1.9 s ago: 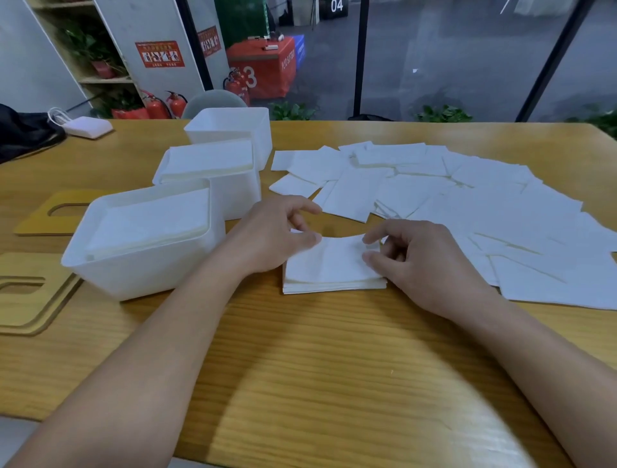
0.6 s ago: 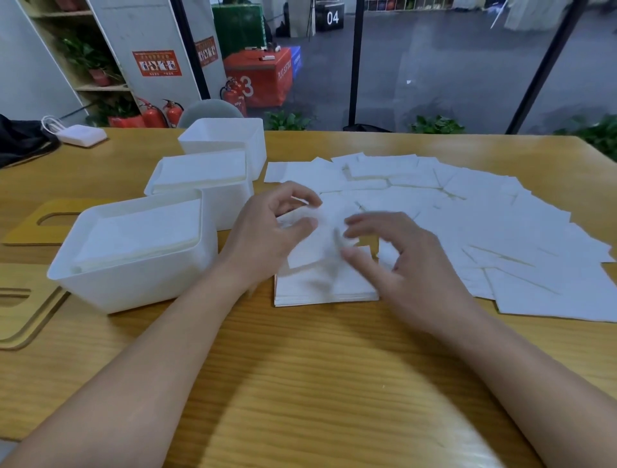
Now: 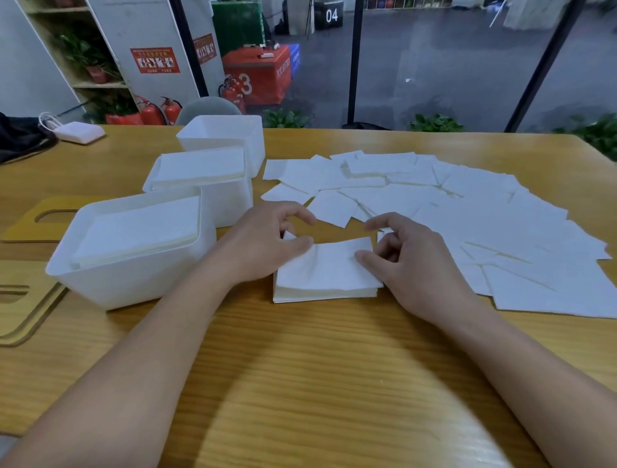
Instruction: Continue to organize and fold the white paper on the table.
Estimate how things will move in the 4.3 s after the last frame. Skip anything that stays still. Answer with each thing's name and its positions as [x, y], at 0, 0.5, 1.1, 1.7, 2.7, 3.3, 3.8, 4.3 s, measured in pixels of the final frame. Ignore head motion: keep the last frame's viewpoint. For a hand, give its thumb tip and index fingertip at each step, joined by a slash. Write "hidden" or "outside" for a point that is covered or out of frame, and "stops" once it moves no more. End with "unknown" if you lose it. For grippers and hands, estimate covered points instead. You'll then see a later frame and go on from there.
white tissue sheet: [333, 207] [333, 207] [333, 207] [330, 235] hidden hidden hidden hidden
white tissue sheet: [286, 195] [286, 195] [286, 195] [286, 195] [286, 195] [337, 229] [337, 226] [325, 265]
left hand: [313, 236]/[317, 222] [307, 238]/[315, 235] [313, 216]/[321, 200] [319, 229]/[326, 181] [305, 227]/[303, 217] [330, 236]/[329, 212] [301, 200]/[307, 204] [291, 235]/[310, 229]
right hand: [362, 251]/[366, 231] [329, 253]/[334, 233] [333, 242]/[339, 234] [365, 214]/[381, 173] [339, 260]/[338, 256] [350, 255]/[351, 210] [377, 213]/[379, 212] [355, 252]/[359, 229]

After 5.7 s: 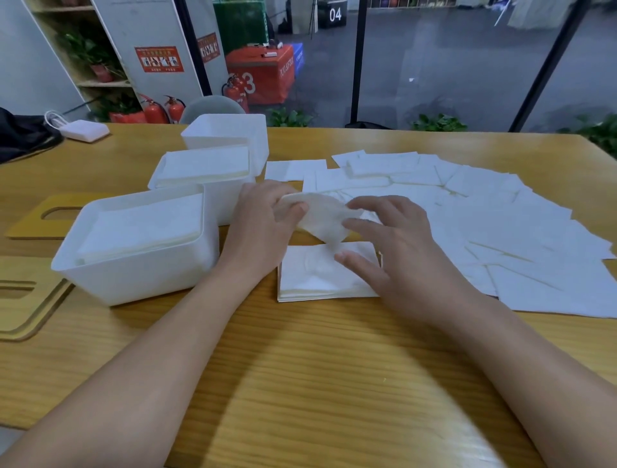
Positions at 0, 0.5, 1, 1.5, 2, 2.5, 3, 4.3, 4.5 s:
white tissue sheet: [320, 216] [325, 194] [331, 261] hidden hidden hidden hidden hidden hidden
white tissue sheet: hidden hidden hidden hidden hidden [353, 213] [327, 223] hidden hidden
left hand: [303, 202]/[302, 196] [306, 188]/[308, 188] [308, 236]/[322, 215] [310, 224]/[312, 221] [327, 239]/[326, 230] [326, 220]/[338, 200] [314, 208]/[310, 197] [318, 224]/[312, 209] [312, 226]/[301, 235]
right hand: [340, 252]/[345, 231] [367, 211]/[361, 201] [364, 253]/[385, 265] [348, 253]/[354, 240] [340, 244]/[358, 230] [343, 235]/[341, 214] [357, 223]/[366, 177] [348, 254]/[353, 244] [347, 252]/[351, 243]

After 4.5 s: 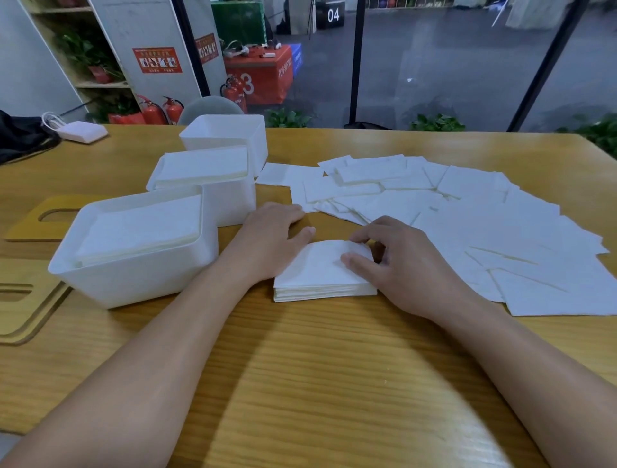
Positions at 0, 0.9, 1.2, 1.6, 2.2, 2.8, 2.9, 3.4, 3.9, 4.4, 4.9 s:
white tissue sheet: [307, 197] [315, 210] [310, 192] [353, 216] [337, 244] hidden hidden hidden hidden hidden hidden
white tissue sheet: hidden hidden hidden hidden hidden [336, 216] [336, 216] [320, 218] [334, 206] [325, 261] hidden
left hand: [312, 227]/[300, 236] [284, 207]/[292, 224] [286, 199]/[303, 188] [313, 204]/[331, 214] [321, 223]/[318, 215] [312, 229]/[317, 231] [309, 229]/[316, 240] [317, 234]/[318, 206] [306, 190]/[283, 217] [300, 241]/[307, 228] [323, 216]/[323, 208]
right hand: [347, 254]/[351, 244] [346, 256]/[349, 245] [348, 246]/[350, 239] [396, 183]/[370, 201] [367, 226]/[370, 202] [345, 251]/[348, 236] [336, 258]/[338, 247] [335, 245]/[333, 228] [381, 205]/[381, 198] [370, 259]/[360, 237] [345, 262]/[348, 245]

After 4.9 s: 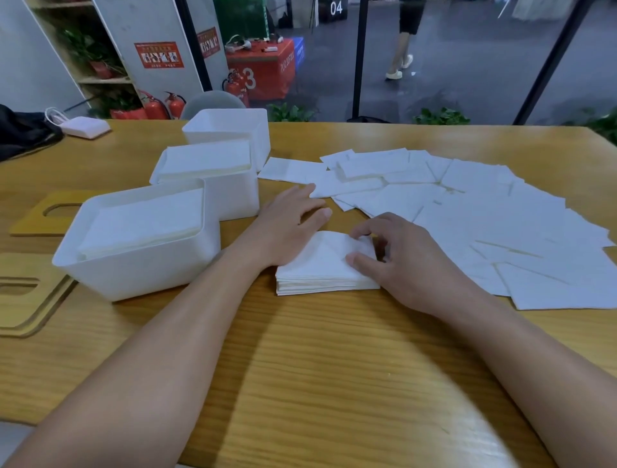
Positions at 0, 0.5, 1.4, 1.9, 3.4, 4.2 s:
white tissue sheet: [342, 183] [326, 197] [361, 212] [341, 229] hidden hidden
white tissue sheet: [291, 171] [291, 171] [291, 171] [291, 171] [286, 183] [367, 200]
left hand: [327, 210]/[326, 202] [311, 214]/[295, 233] [315, 212]/[324, 211] [328, 203]/[309, 161] [301, 204]/[292, 229] [331, 197]/[317, 172]
right hand: [349, 255]/[351, 238] [351, 254]/[352, 237] [399, 180]/[379, 186] [376, 218]/[363, 204] [357, 252]/[357, 237] [386, 209]/[376, 198]

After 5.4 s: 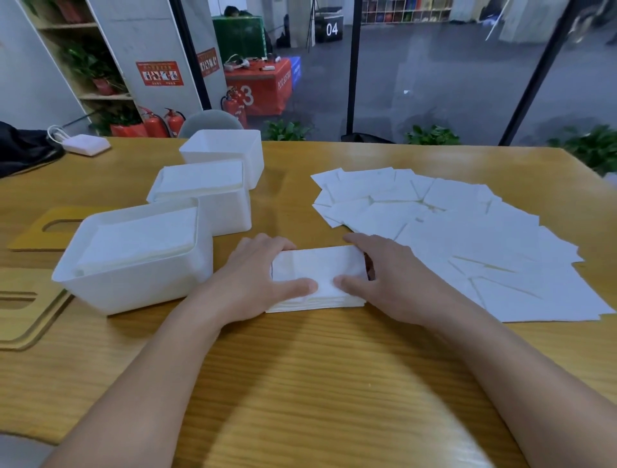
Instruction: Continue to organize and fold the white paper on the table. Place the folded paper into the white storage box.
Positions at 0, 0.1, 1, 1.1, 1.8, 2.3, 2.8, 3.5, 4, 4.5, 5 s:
stack of white tissues: [318, 278] [318, 281] [320, 267] [319, 268] [316, 275] [312, 276] [282, 311] [51, 243] [98, 239] [117, 247] [166, 228]
left hand: [317, 283]/[302, 253] [318, 288]/[300, 261] [299, 275]/[270, 204] [299, 274]/[269, 205] [299, 276]/[268, 207] [296, 273]/[263, 209] [246, 282]/[202, 228] [43, 234]/[57, 209] [61, 229]/[97, 218] [107, 243]/[140, 244] [174, 198]/[184, 219]
right hand: [336, 277]/[341, 241] [336, 280]/[347, 275] [343, 270]/[340, 242] [340, 270]/[338, 236] [337, 265]/[334, 226] [340, 269]/[332, 243] [329, 280]/[344, 247] [178, 217]/[173, 213] [165, 219]/[164, 220] [164, 231]/[170, 232] [212, 222]/[218, 217]

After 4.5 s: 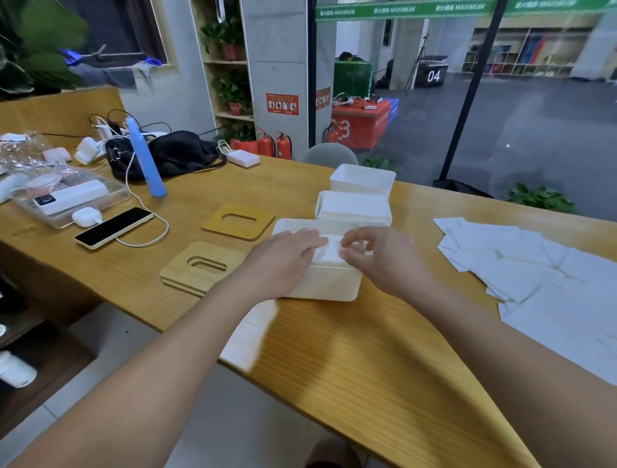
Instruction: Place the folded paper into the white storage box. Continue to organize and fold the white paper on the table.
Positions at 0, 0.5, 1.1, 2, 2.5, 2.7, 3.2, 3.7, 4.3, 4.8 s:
stack of white tissues: [328, 249] [369, 246] [366, 248] [340, 235] [339, 226] [346, 218] [370, 213] [379, 214] [365, 214] [365, 214]
white storage box: [319, 266] [319, 266] [344, 261] [318, 251] [320, 240] [324, 234] [353, 225] [361, 221] stops
white storage box: [354, 212] [354, 212] [354, 212] [327, 199] [325, 193] [328, 188] [343, 181] [352, 180] [360, 189] [360, 189]
empty white storage box: [362, 180] [362, 180] [362, 180] [400, 215] [416, 256] [410, 278] [373, 277] [363, 272] stops
spread pile of white tissues: [545, 285] [545, 285] [545, 285] [545, 285] [545, 285] [545, 285] [545, 285] [545, 285] [584, 308] [556, 291]
left hand: [307, 243]/[319, 249] [364, 222]/[362, 238] [368, 225]/[365, 207] [342, 217]/[340, 204] [338, 208]/[334, 197] [341, 203]/[338, 197] [356, 197]/[350, 203] [377, 188]/[365, 199] [526, 323]/[534, 307] [537, 352]/[521, 320]
right hand: [344, 243]/[345, 245] [385, 245]/[385, 242] [393, 205]/[398, 181] [437, 209]/[435, 216] [480, 276]/[480, 281] [476, 303]/[476, 308] [429, 297]/[426, 302] [422, 301]/[416, 265] [565, 362]/[577, 330] [574, 358]/[568, 320]

